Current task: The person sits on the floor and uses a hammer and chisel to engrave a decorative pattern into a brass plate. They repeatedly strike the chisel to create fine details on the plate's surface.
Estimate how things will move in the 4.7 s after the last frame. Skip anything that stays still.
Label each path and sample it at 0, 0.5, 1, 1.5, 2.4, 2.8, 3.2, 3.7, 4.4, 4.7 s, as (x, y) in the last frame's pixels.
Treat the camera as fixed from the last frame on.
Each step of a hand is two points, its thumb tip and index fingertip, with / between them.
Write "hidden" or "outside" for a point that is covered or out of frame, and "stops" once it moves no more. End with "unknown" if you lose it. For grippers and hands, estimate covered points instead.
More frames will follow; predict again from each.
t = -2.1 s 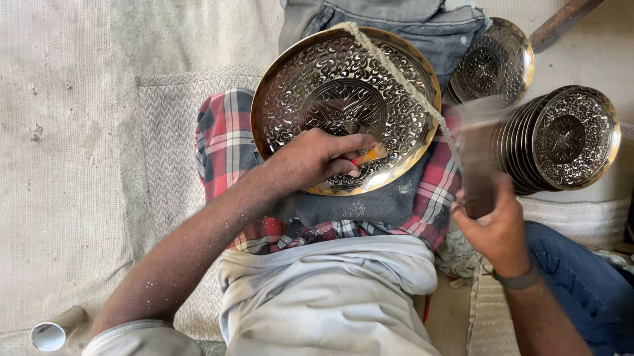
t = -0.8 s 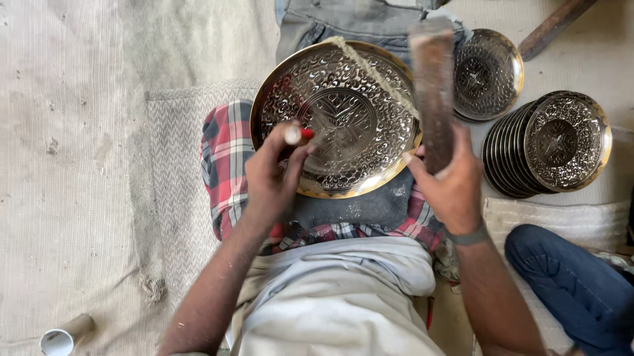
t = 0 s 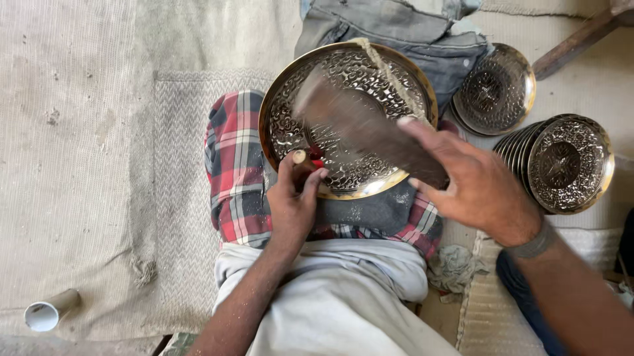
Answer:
dark wooden mallet bar: (381, 138) (452, 136) (416, 136) (414, 142) (463, 173) (528, 197) (461, 190) (491, 192) (470, 180) (547, 179)
small chisel with orange and red handle: (308, 161) (311, 164) (310, 161) (314, 160) (366, 149) (380, 157) (377, 157) (377, 159) (363, 151) (365, 154)
left hand: (320, 171)/(305, 152) (321, 170)/(304, 152) (323, 172)/(308, 154) (325, 171)/(309, 149) (359, 162)/(371, 129) (370, 168)/(391, 141) (369, 172)/(391, 146) (367, 173)/(392, 148) (360, 168)/(375, 136) (358, 174)/(372, 138)
right hand: (412, 180)/(413, 123) (436, 149)/(389, 105) (446, 156)/(398, 119) (446, 163)/(409, 117) (451, 212)/(476, 183) (457, 221)/(487, 198) (465, 221)/(492, 194) (463, 225)/(488, 195) (461, 221)/(485, 185) (467, 208)/(492, 184)

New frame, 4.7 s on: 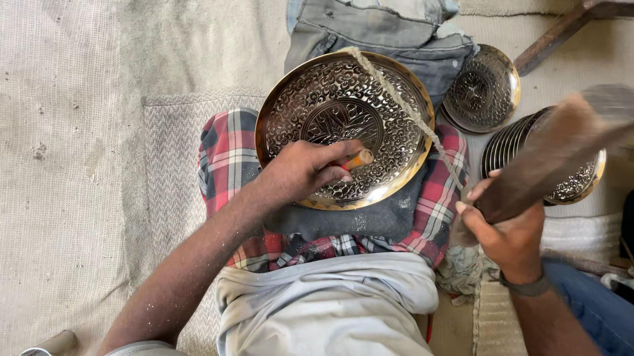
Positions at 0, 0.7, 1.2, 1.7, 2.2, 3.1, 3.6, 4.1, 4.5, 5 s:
dark wooden mallet bar: (535, 173) (439, 177) (482, 172) (560, 169) (428, 114) (435, 127) (423, 146) (529, 154) (430, 143) (409, 145)
small chisel with orange and red handle: (356, 161) (355, 160) (355, 158) (324, 138) (324, 159) (326, 160) (325, 162) (306, 163) stops
left hand: (350, 181)/(361, 145) (347, 178)/(362, 144) (347, 175)/(364, 142) (331, 159)/(325, 128) (328, 173)/(320, 148) (330, 174)/(323, 147) (330, 174)/(324, 147) (320, 168)/(303, 153) (320, 169)/(306, 156) (320, 170)/(308, 161)
right hand: (461, 207)/(482, 181) (458, 202)/(472, 173) (463, 206)/(481, 176) (453, 181)/(489, 152) (435, 165)/(447, 104) (453, 181)/(438, 124) (455, 177)/(448, 133) (404, 168)/(449, 125) (439, 166)/(417, 108) (452, 177)/(398, 126)

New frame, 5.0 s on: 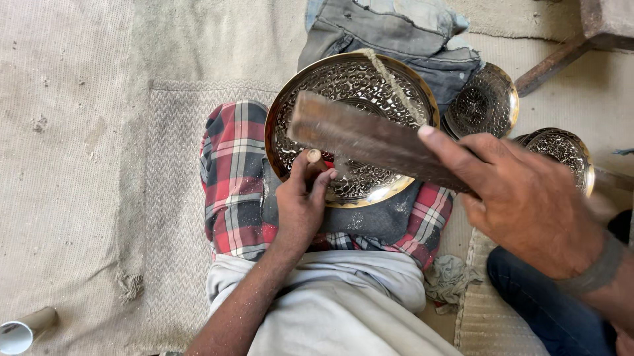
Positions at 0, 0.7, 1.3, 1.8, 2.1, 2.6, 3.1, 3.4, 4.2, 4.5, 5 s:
dark wooden mallet bar: (426, 156) (432, 158) (540, 178) (446, 179) (452, 180) (474, 173) (466, 183) (471, 178) (483, 165) (482, 179) (455, 192)
small chisel with orange and red handle: (319, 162) (323, 164) (348, 161) (358, 168) (359, 164) (361, 165) (361, 167) (356, 159) (364, 162) stops
left hand: (331, 172)/(319, 162) (334, 174)/(325, 158) (351, 179)/(346, 150) (355, 186)/(359, 151) (356, 183)/(362, 150) (359, 185)/(364, 150) (358, 182)/(364, 148) (357, 178)/(362, 145) (363, 181)/(367, 148) stops
right hand: (463, 191)/(419, 137) (481, 197)/(434, 149) (439, 176)/(517, 143) (477, 226)/(474, 174) (482, 226)/(477, 174) (474, 225)/(504, 173) (473, 228)/(496, 177) (460, 230)/(505, 181) (484, 224)/(489, 176) (484, 223)/(514, 173) (480, 226)/(482, 181)

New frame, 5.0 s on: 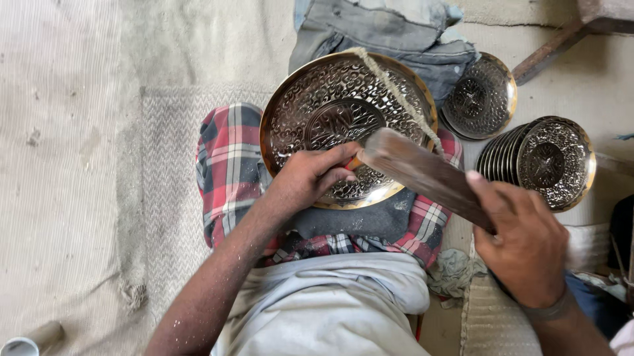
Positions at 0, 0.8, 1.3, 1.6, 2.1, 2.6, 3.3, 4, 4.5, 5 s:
dark wooden mallet bar: (446, 186) (499, 252) (460, 236) (458, 230) (434, 223) (467, 244) (397, 151) (420, 140) (445, 168) (433, 165)
small chisel with orange and red handle: (354, 163) (382, 194) (381, 194) (381, 194) (379, 197) (378, 198) (326, 159) (327, 158) (330, 172) (344, 163)
left hand: (352, 178)/(360, 146) (365, 202)/(398, 190) (365, 204)/(400, 190) (365, 201)/(399, 189) (363, 203)/(398, 192) (363, 202)/(398, 194) (331, 170)/(322, 147) (334, 172)/(323, 145) (336, 173)/(325, 146) (347, 181)/(340, 149)
right hand: (473, 218)/(472, 173) (443, 245)/(458, 240) (436, 253)/(456, 232) (440, 245)/(465, 227) (435, 246)/(458, 228) (432, 247)/(455, 226) (434, 188)/(439, 136) (469, 184)/(441, 135) (472, 183)/(434, 136) (467, 205)/(462, 147)

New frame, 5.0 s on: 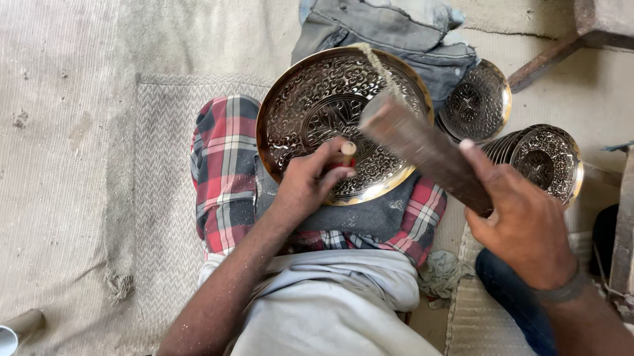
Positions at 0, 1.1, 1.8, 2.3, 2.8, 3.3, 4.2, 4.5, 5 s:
dark wooden mallet bar: (438, 161) (470, 181) (530, 146) (441, 173) (451, 176) (452, 177) (440, 183) (440, 199) (497, 221)
small chisel with orange and red handle: (348, 155) (349, 158) (351, 155) (358, 159) (363, 162) (363, 164) (361, 162) (372, 179) (374, 182)
left hand: (350, 174)/(345, 141) (351, 174)/(351, 139) (352, 176)/(350, 141) (355, 180)/(363, 144) (360, 184)/(367, 148) (360, 185)/(370, 153) (361, 181)/(369, 147) (362, 194)/(385, 167) (359, 198)/(386, 174)
right hand: (470, 202)/(470, 144) (483, 210)/(470, 153) (473, 194)/(505, 144) (458, 211)/(476, 172) (472, 211)/(486, 165) (467, 218)/(480, 178) (457, 231)/(469, 189) (436, 237)/(457, 207) (437, 245)/(462, 221)

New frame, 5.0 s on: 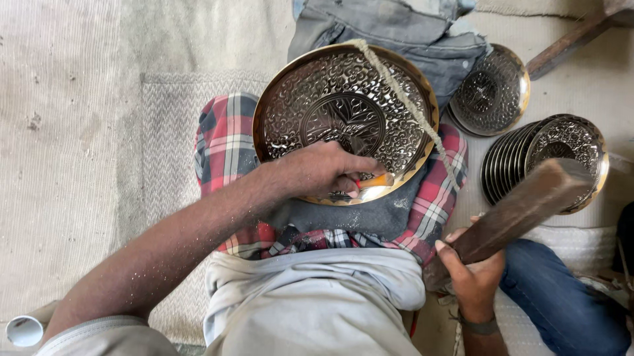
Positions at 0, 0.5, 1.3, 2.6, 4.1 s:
dark wooden mallet bar: (505, 221) (435, 218) (472, 220) (420, 124) (401, 132)
small chisel with orange and red handle: (372, 182) (372, 182) (369, 189) (301, 160) (301, 168)
left hand: (357, 198)/(385, 173) (357, 194)/(383, 173) (354, 197)/(383, 179) (318, 171)/(297, 149) (315, 180)/(297, 158)
right hand: (441, 246)/(468, 220) (440, 250)/(467, 221) (445, 246)/(469, 224) (403, 183)/(437, 140) (444, 155)/(414, 117)

